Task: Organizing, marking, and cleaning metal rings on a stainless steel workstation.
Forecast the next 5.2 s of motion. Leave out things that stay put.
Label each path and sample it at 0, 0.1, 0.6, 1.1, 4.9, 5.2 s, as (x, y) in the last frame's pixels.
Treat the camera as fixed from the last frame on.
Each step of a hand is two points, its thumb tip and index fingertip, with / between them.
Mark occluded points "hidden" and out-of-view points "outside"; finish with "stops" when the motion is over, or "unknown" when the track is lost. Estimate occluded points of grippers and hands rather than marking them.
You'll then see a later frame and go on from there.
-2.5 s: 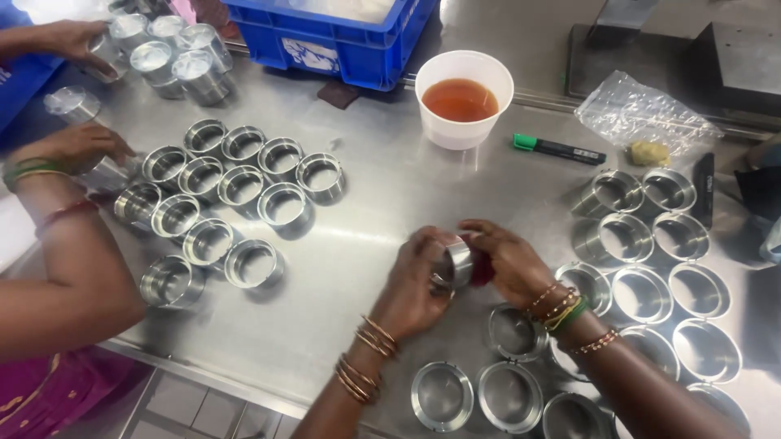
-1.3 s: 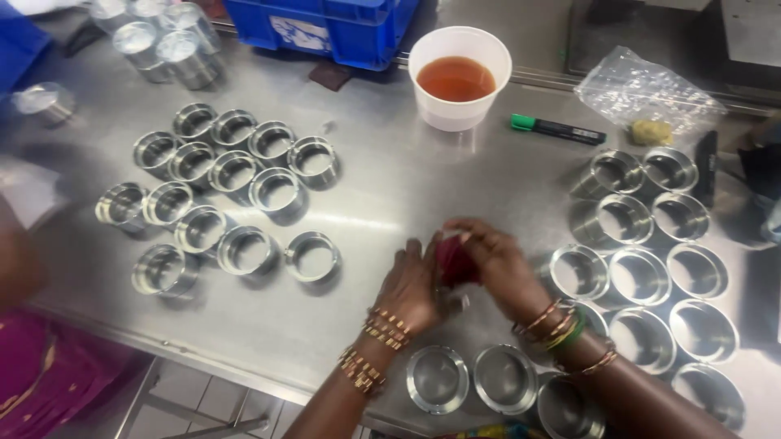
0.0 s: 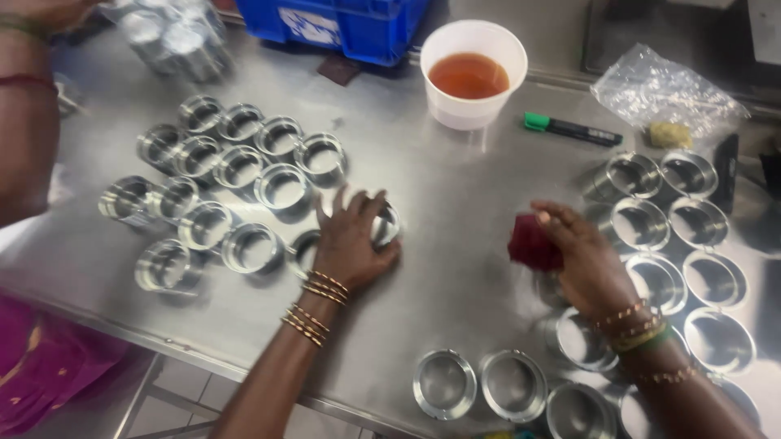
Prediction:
dark red cloth: (533, 241) (544, 224) (564, 262) (520, 239) outside outside
green-capped marker: (571, 129) (571, 129) (571, 129) (571, 129) hidden (568, 191)
metal ring: (381, 223) (371, 206) (344, 172) (329, 158) stops
metal ring: (552, 283) (552, 283) (499, 270) (450, 258) hidden hidden
left hand: (397, 245)/(381, 195) (388, 225)/(370, 176) (369, 190)/(348, 152) (457, 291)/(439, 225) unknown
right hand: (546, 219)/(529, 208) (558, 210)/(544, 194) (567, 255)/(557, 232) (525, 231)/(512, 212) outside outside

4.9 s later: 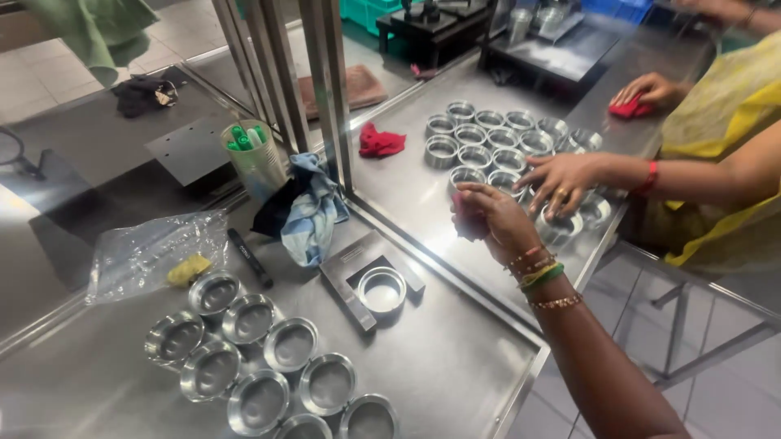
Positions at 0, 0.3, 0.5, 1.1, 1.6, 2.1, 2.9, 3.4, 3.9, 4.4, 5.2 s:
dark red cloth: (469, 215) (487, 230) (530, 247) (560, 265) (497, 245) (451, 293) (534, 273) (501, 276) outside outside outside
green-capped marker: hidden (179, 382) (372, 272) (582, 262) stops
flat black bar: (250, 257) (250, 257) (250, 257) (250, 257) (250, 257) (225, 253) (459, 219) (474, 251) stops
right hand: (467, 193)/(458, 189) (484, 206)/(472, 201) (529, 226)/(518, 216) (561, 242)/(547, 238) (494, 221)/(484, 221) (446, 270)/(429, 266) (532, 248)/(515, 243) (501, 253)/(481, 244) outside outside outside

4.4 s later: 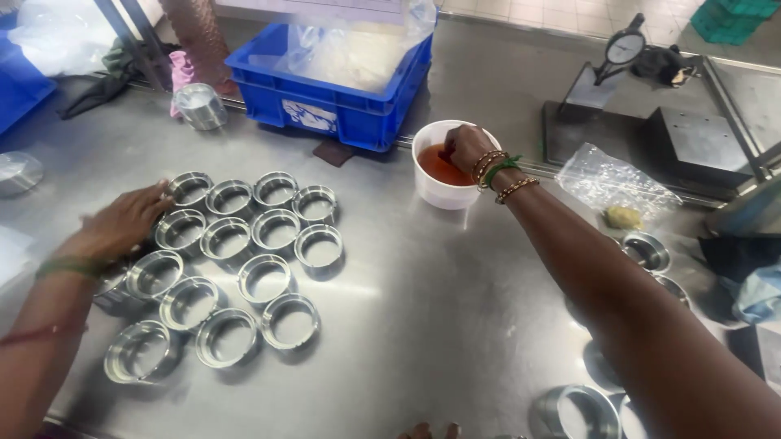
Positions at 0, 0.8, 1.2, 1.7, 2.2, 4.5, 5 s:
dark red cloth: (449, 154) (467, 379) (484, 391) (615, 360) (504, 405) (613, 354) (648, 364)
metal ring: (425, 405) (444, 384) (453, 387) (379, 292) stops
metal ring: outside outside outside outside (477, 403) (412, 257) (412, 257)
left hand: (162, 206)/(160, 183) (435, 414)/(449, 374) (464, 393)/(425, 352) outside/(503, 403) outside/(489, 397) unknown
right hand: (448, 154)/(450, 150) (455, 351)/(436, 341) (472, 351)/(444, 350) (640, 338)/(610, 318) (492, 371)/(471, 360) (652, 350)/(622, 334) outside

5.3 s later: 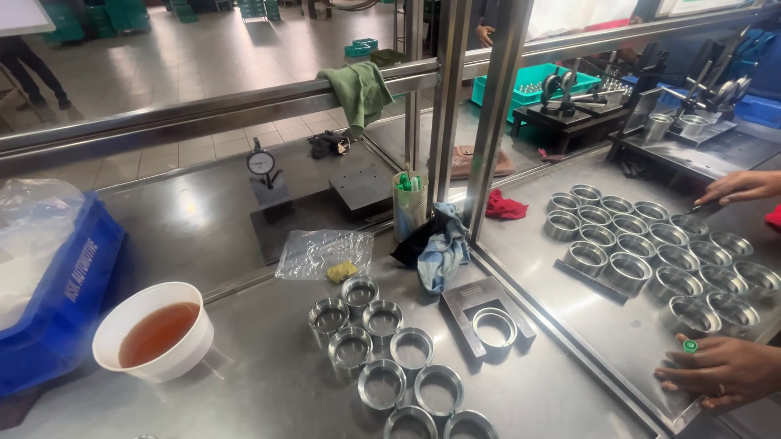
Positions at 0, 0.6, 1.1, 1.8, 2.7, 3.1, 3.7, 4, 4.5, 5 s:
dark red cloth: (391, 389) (418, 373) (407, 405) outside outside outside (439, 383) (454, 381) (434, 389) (413, 396)
metal ring: (410, 426) (410, 426) (410, 426) (410, 426) outside outside outside stops
metal ring: (382, 383) (382, 383) (382, 383) (382, 383) (382, 383) (382, 383) (382, 383) (392, 400) outside outside
right hand: (702, 404)/(662, 374) (414, 355)/(395, 357) (404, 392)/(386, 379) outside (397, 421)/(383, 413) outside (438, 370)/(425, 363) (452, 353)/(436, 348) outside (414, 375)/(395, 377)

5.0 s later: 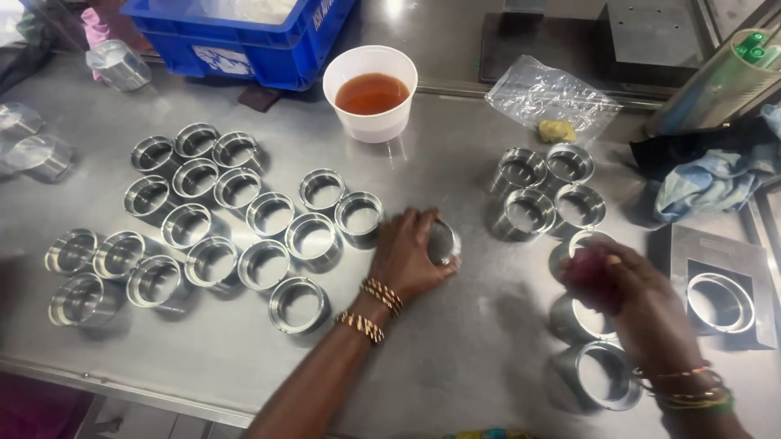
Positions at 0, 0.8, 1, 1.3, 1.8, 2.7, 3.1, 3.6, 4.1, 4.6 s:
dark red cloth: (589, 276) (657, 278) (645, 274) (610, 285) (610, 290) (610, 298) (669, 308) (681, 312) (693, 315) (682, 334)
metal ring: (439, 241) (349, 180) (340, 187) stops
metal ring: (528, 211) (528, 211) (528, 211) (528, 221) (466, 309) (383, 316) (329, 319) stops
metal ring: (607, 374) (607, 374) (607, 374) (607, 374) (607, 374) (607, 374) (586, 375) (522, 340) (423, 291) (359, 267)
left hand: (457, 266)/(437, 213) (369, 195)/(347, 156) (511, 226)/(478, 184) (549, 249)/(504, 209) (459, 335)/(452, 288) (450, 353)/(437, 280) (593, 402)/(572, 299) (475, 326)/(456, 312) (414, 310)/(406, 268) (596, 351)/(554, 280)
right hand: (609, 259)/(580, 248) (687, 255)/(656, 241) (664, 255)/(643, 240) (618, 278)/(604, 257) (476, 288)/(457, 277) (631, 284)/(607, 260) (698, 292)/(673, 262) (507, 310)/(481, 294) (714, 303)/(676, 284) (693, 318)/(662, 307)

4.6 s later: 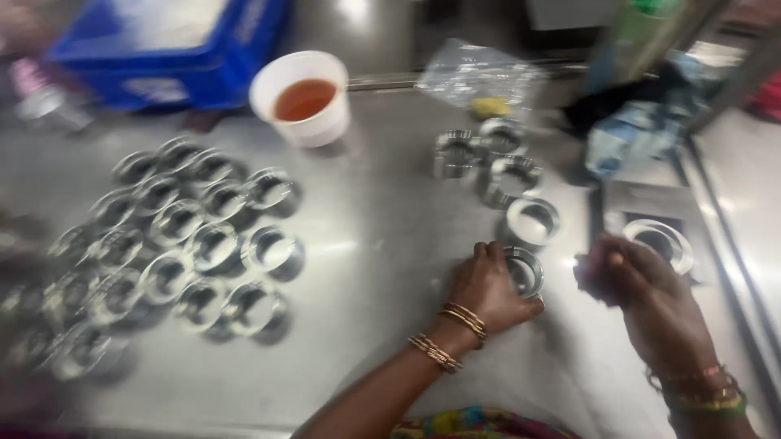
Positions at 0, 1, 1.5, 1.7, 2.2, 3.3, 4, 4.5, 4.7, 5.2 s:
dark red cloth: (600, 273) (551, 275) (548, 265) (500, 274) hidden (514, 280) (568, 268) (602, 264) (558, 262) (531, 273)
metal ring: (520, 273) (372, 246) (326, 184) stops
metal ring: (458, 151) (458, 151) (465, 179) (481, 268) (456, 287) (340, 287) stops
metal ring: (532, 221) (532, 221) (532, 221) (532, 221) (532, 221) (489, 271) (437, 247) (350, 220) stops
metal ring: (514, 177) (514, 177) (514, 177) (514, 177) (514, 177) (514, 177) (514, 177) (529, 190) (538, 248) (510, 267)
left hand: (535, 303)/(492, 245) (389, 255)/(376, 209) (480, 210)/(461, 163) (469, 294)/(472, 237) (474, 313)/(446, 258) (489, 304)/(496, 250) (451, 282)/(448, 219) (544, 210)/(498, 166) (522, 281)/(525, 216) (521, 283)/(486, 232)
right hand: (606, 256)/(583, 252) (568, 256)/(545, 241) (563, 252)/(545, 235) (501, 245)/(482, 236) (473, 261)/(452, 251) (519, 252)/(497, 241) (581, 247)/(563, 227) (625, 246)/(605, 228) (573, 247)/(556, 228) (527, 243)/(499, 235)

